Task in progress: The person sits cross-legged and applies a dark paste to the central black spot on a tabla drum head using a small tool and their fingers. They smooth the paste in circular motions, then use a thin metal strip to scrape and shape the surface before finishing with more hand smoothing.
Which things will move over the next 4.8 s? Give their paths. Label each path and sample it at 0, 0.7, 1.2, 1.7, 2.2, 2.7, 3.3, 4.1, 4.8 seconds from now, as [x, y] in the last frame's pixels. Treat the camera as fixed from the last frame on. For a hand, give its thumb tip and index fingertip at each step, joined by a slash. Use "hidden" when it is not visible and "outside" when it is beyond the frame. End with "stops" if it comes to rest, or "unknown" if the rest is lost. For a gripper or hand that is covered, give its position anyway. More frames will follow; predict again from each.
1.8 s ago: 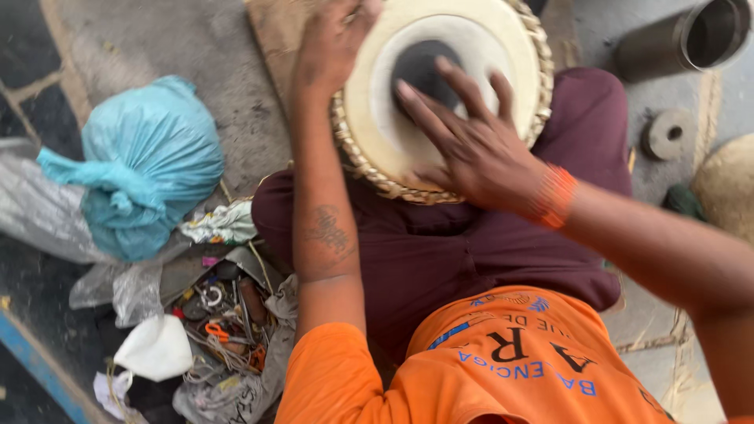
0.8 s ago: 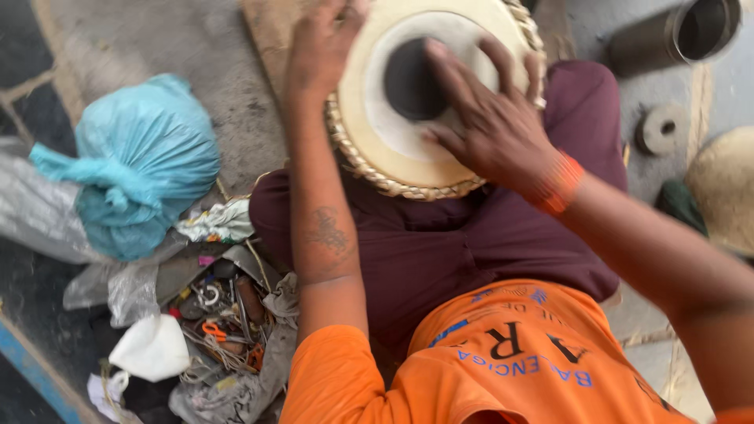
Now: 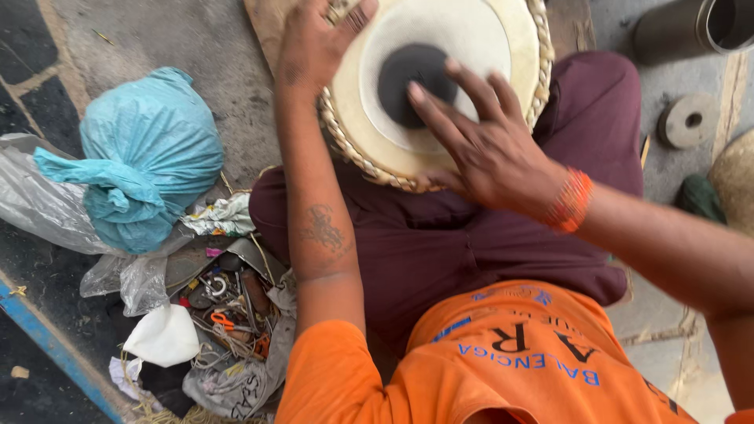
right hand: [421, 172]/[419, 87] [420, 180]/[427, 89] [427, 184]/[432, 100] [412, 178]/[413, 96] [402, 161]/[409, 74] [455, 149]/[457, 93] [430, 159]/[438, 71] [425, 188]/[431, 105] [430, 155]/[446, 69]

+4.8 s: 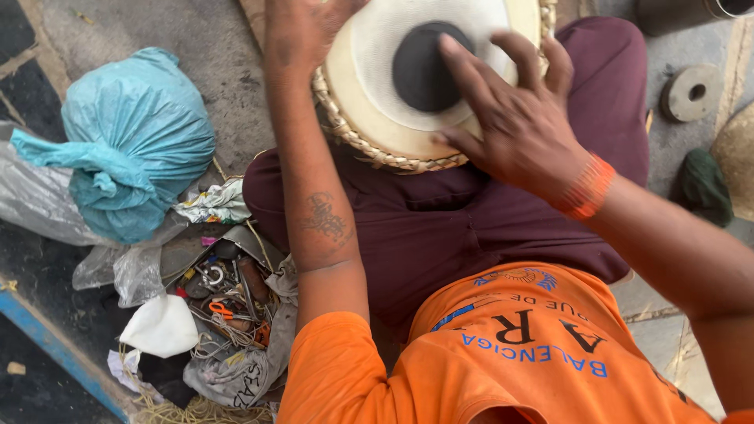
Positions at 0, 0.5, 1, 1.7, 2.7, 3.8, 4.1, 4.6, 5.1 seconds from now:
right hand: [429, 142]/[445, 47] [430, 141]/[451, 47] [430, 150]/[450, 62] [477, 139]/[483, 55] [445, 173]/[452, 76] [434, 163]/[446, 67] [451, 132]/[475, 32] [446, 129]/[469, 30] [418, 159]/[422, 60]

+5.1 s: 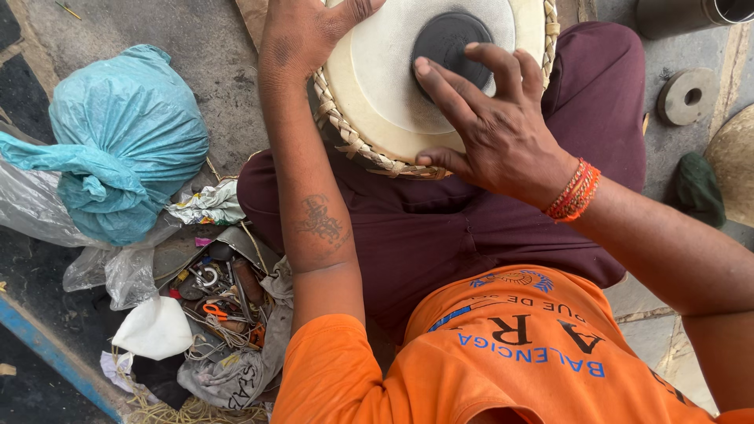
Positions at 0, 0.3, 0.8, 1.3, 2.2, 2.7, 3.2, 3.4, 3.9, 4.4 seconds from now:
tabla drum with cream head and black spot: [432, 68] [436, 66] [438, 56] stops
left hand: [378, 7]/outside [380, 8]/outside outside [386, 9]/outside outside outside outside outside outside outside
right hand: [418, 163]/[425, 65] [433, 129]/[456, 34] [457, 117]/[466, 59] [489, 75]/[503, 1] [431, 124]/[442, 16] [423, 140]/[438, 23] [428, 141]/[438, 36] [424, 84]/outside [437, 87]/outside [443, 85]/outside

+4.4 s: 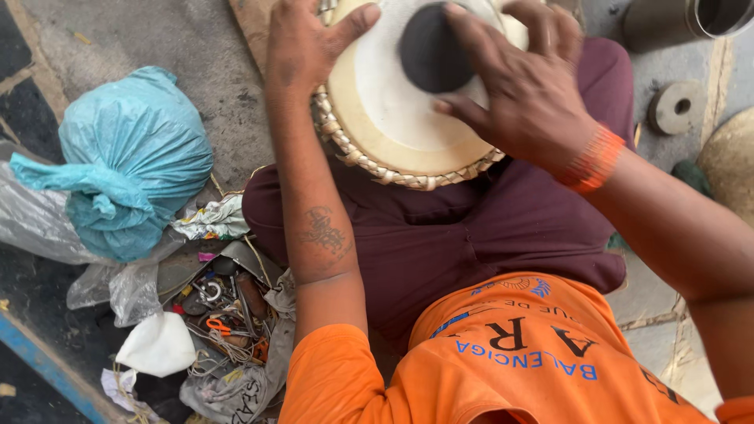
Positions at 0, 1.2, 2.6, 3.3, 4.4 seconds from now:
tabla drum with cream head and black spot: [431, 78] [438, 77] [451, 69] stops
left hand: [378, 23]/[342, 9] [383, 16]/outside [392, 10]/outside [387, 2]/outside [392, 2]/outside
right hand: [438, 108]/[458, 9] [415, 146]/[424, 56] [473, 101]/[486, 25] [410, 125]/[408, 24] [438, 167]/[436, 77]

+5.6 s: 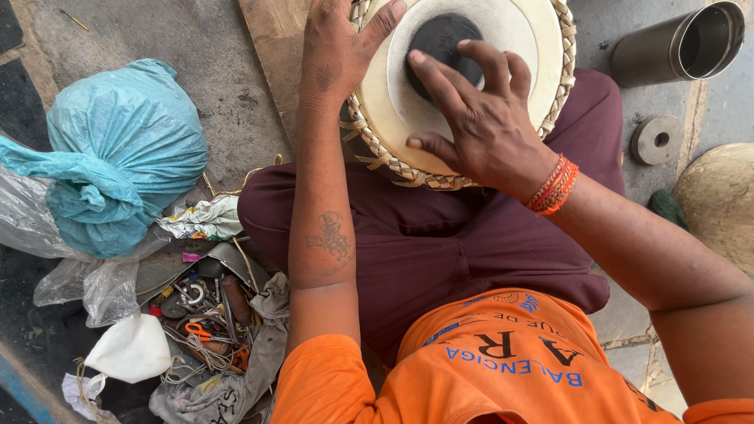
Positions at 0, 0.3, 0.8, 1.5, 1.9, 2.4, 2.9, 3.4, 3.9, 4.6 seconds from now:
tabla drum with cream head and black spot: [457, 78] [458, 80] [433, 90] [441, 85] [442, 86] [444, 82] [440, 82] [442, 80] [443, 81] [446, 85]
left hand: [401, 11]/outside [402, 14]/outside outside/[300, 11] [392, 19]/outside [390, 24]/[360, 3] [382, 18]/[357, 13] [381, 16]/[360, 19] [379, 17]/[354, 13] [376, 17]/[356, 16] [366, 1]/outside
right hand: [407, 145]/[417, 59] [436, 116]/[468, 32] [502, 76]/[532, 10] [426, 189]/[420, 112] [428, 154]/[436, 68] [425, 199]/[425, 115] [433, 150]/[451, 58] [423, 197]/[420, 112] [408, 167]/[411, 83] [450, 137]/[470, 74]

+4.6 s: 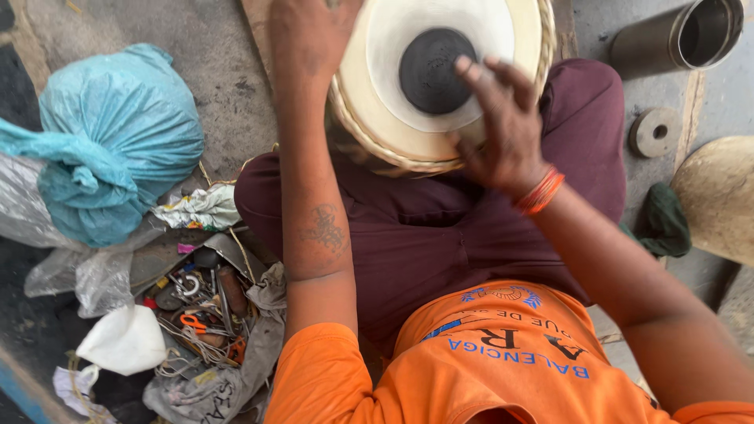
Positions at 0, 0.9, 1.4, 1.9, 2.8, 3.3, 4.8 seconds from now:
tabla drum with cream head and black spot: [438, 71] [431, 75] [428, 78] [423, 74] [427, 77] [424, 75] [419, 74]
left hand: outside [383, 3]/outside [381, 9]/outside [373, 7]/outside [374, 9]/outside [370, 6]/outside [367, 3]/outside
right hand: [442, 122]/[462, 56] [423, 161]/[428, 74] [425, 134]/[443, 44] [444, 150]/[469, 65] [445, 157]/[472, 69] [442, 145]/[460, 58] [428, 146]/[458, 64]

